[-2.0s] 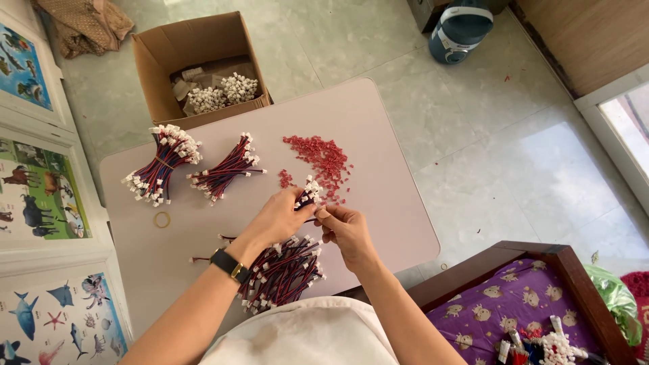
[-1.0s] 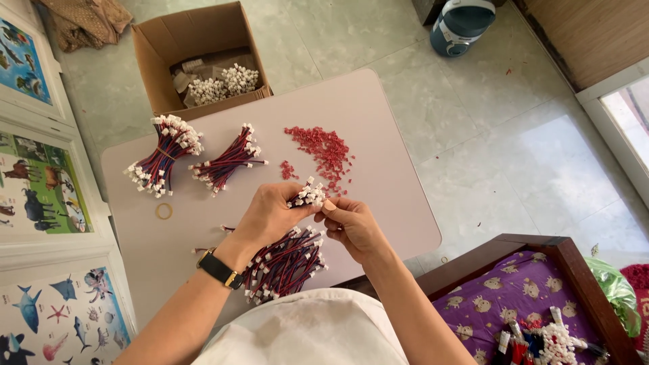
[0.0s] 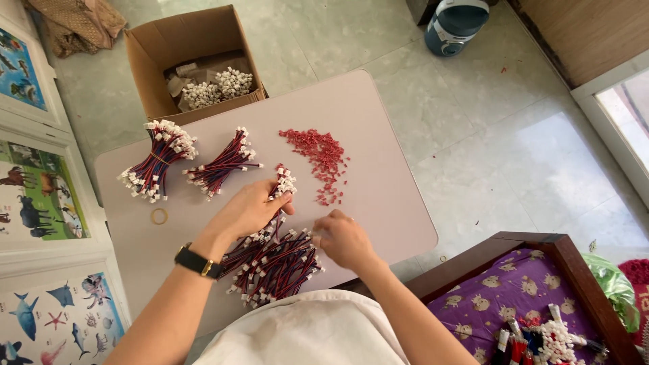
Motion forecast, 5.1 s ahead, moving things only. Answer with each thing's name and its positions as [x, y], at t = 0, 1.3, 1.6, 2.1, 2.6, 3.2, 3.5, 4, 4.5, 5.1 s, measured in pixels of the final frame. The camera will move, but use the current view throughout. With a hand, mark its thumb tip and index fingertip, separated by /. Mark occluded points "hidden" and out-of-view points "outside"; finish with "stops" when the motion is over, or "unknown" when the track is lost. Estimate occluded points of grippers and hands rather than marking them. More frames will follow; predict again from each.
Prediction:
bunch of red and blue wires with white connectors: [278, 195] [296, 188] [300, 193] [295, 200] [291, 191] [309, 182] [317, 186] [307, 198] [294, 195] [288, 196]
single red and blue wire with white connectors: hidden hidden hidden hidden hidden hidden [306, 227] [316, 210] [308, 208] [307, 206]
left hand: [295, 196]/[289, 203] [321, 197]/[304, 207] [315, 206]/[303, 210] [312, 205]/[295, 214] [315, 204]/[305, 201] [317, 200]/[306, 197] [318, 200]/[312, 197] [315, 206]/[308, 207] [303, 209]/[299, 204] [303, 212]/[291, 215]
right hand: [313, 241]/[316, 230] [321, 197]/[320, 197] [318, 202]/[320, 188] [318, 200]/[316, 202] [312, 198]/[311, 203] [316, 235]/[315, 232] [322, 228]/[321, 221] [321, 203]/[315, 204] [312, 203]/[313, 196] [311, 201]/[309, 208]

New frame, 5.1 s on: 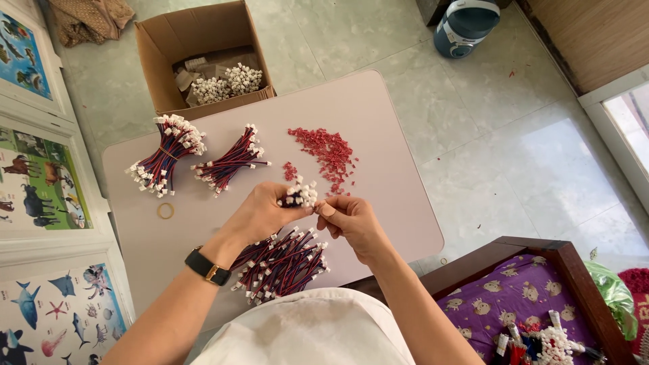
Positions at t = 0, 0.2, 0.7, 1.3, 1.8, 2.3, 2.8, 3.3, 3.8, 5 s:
bunch of red and blue wires with white connectors: [296, 198] [300, 191] [326, 184] [304, 192] [296, 200] [300, 209] [297, 196] [267, 200] [270, 197] [349, 197]
single red and blue wire with white connectors: hidden hidden hidden [306, 220] [312, 217] [314, 221] [312, 214] [294, 213] [284, 222] hidden
left hand: [311, 214]/[299, 217] [326, 212]/[303, 185] [328, 201]/[320, 192] [317, 205]/[310, 204] [314, 212]/[301, 218] [313, 223]/[297, 226] [314, 215]/[301, 214] [291, 214]/[281, 207] [291, 210]/[282, 210] [348, 208]/[345, 199]
right hand: [319, 203]/[317, 211] [316, 201]/[313, 207] [308, 242]/[309, 236] [319, 208]/[315, 211] [322, 212]/[316, 207] [320, 213]/[317, 217] [319, 208]/[317, 214] [306, 204]/[305, 211] [292, 207]/[290, 209] [330, 236]/[329, 233]

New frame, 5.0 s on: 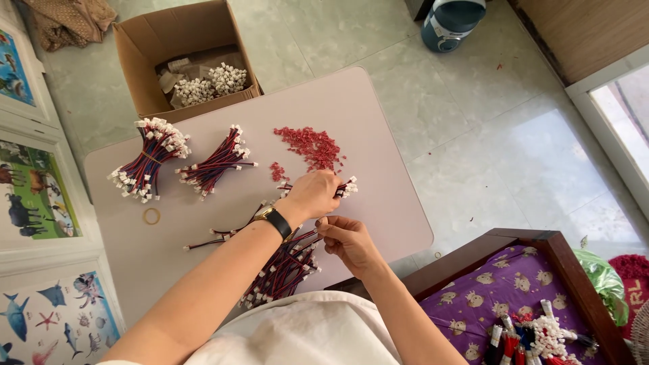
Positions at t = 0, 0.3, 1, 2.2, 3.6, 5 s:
bunch of red and blue wires with white connectors: [337, 190] [338, 190] [287, 195] [282, 197] [290, 180] [298, 192]
single red and blue wire with white connectors: [304, 234] [307, 229] [301, 223] [297, 218] hidden hidden
single red and blue wire with white connectors: hidden hidden hidden hidden [296, 229] [315, 205]
left hand: [336, 200]/[333, 192] [335, 201]/[332, 193] [304, 210]/[293, 211] [302, 210]/[284, 223] [303, 190]/[301, 198] [309, 208]/[303, 204]
right hand: [318, 229]/[317, 226] [322, 224]/[323, 223] [316, 223]/[316, 219] [310, 209]/[306, 211] [317, 223]/[312, 223] [322, 203]/[322, 191]

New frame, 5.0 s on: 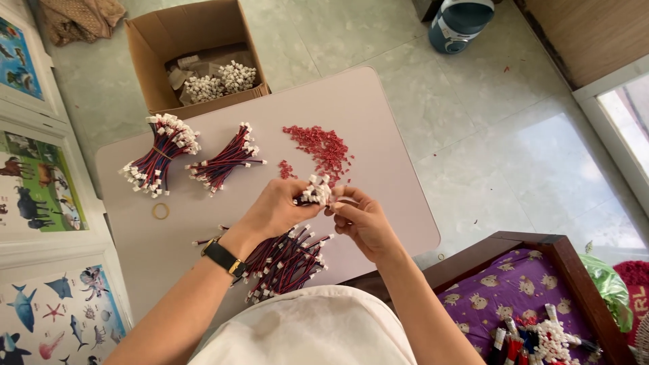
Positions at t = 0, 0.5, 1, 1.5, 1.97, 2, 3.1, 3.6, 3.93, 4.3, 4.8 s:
bunch of red and blue wires with white connectors: [310, 195] [305, 197] [291, 194] [262, 179] [316, 158] [317, 159] [286, 205] [290, 202] [284, 192] [261, 184] [291, 182]
single red and blue wire with white connectors: [327, 208] [317, 211] [306, 212] hidden hidden hidden hidden hidden hidden hidden hidden
left hand: [321, 210]/[316, 207] [324, 210]/[307, 213] [307, 213]/[301, 208] [284, 183]/[279, 205] [314, 170]/[308, 167] [315, 170]/[308, 167] [293, 223]/[293, 221] [304, 215]/[290, 219] [298, 212]/[291, 214] [280, 194]/[274, 194] [309, 200]/[295, 196]
right hand: [333, 206]/[333, 194] [324, 205]/[320, 209] [309, 210]/[308, 214] [313, 209]/[311, 208] [320, 219]/[316, 215] [320, 217]/[317, 214] [311, 217]/[316, 196] [313, 207]/[309, 210] [310, 203]/[307, 208] [296, 220]/[295, 219] [296, 239]/[296, 229]

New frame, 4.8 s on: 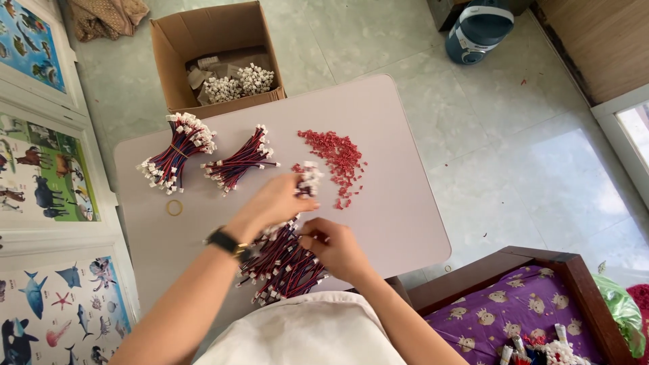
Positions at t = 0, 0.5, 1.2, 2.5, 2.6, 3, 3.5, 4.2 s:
bunch of red and blue wires with white connectors: [303, 187] [342, 190] [336, 191] [301, 192] [293, 188] [250, 195] [359, 189] [329, 202]
single red and blue wire with white connectors: hidden [327, 235] [343, 207] [314, 208] [307, 205] hidden hidden hidden
single red and blue wire with white connectors: hidden hidden hidden hidden hidden hidden [366, 247] [336, 239]
left hand: [320, 205]/[306, 200] [338, 202]/[331, 195] [349, 214]/[338, 212] [319, 212]/[313, 199] [316, 207]/[303, 195] [272, 201]/[272, 217] [355, 199]/[351, 194] [351, 217]/[330, 224]
right hand: [305, 244]/[306, 234] [347, 222]/[343, 222] [346, 207]/[341, 209] [317, 207]/[314, 208] [307, 202]/[305, 204] [280, 225]/[287, 223] [383, 218]/[380, 216] [350, 209]/[345, 211]

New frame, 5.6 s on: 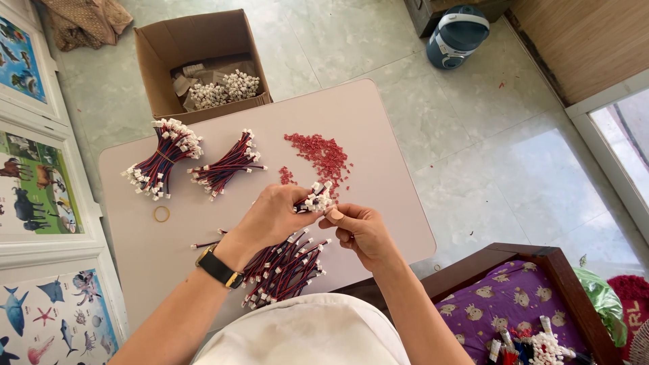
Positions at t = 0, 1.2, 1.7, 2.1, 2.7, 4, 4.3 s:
bunch of red and blue wires with white connectors: [312, 201] [345, 179] [339, 177] [307, 193] [293, 204] [324, 182] [345, 187]
single red and blue wire with white connectors: hidden [304, 242] [319, 216] [323, 206] [309, 214] hidden hidden
single red and blue wire with white connectors: hidden hidden hidden hidden hidden [300, 250] [315, 244]
left hand: [319, 218]/[309, 214] [345, 191]/[343, 181] [343, 195]/[335, 194] [325, 207]/[311, 209] [307, 216]/[289, 224] [329, 201]/[321, 190] [343, 198]/[339, 191]
right hand: [331, 213]/[328, 213] [325, 237]/[321, 235] [335, 218]/[332, 212] [328, 204]/[323, 205] [319, 208]/[315, 213] [317, 246]/[311, 241] [330, 236]/[329, 226]

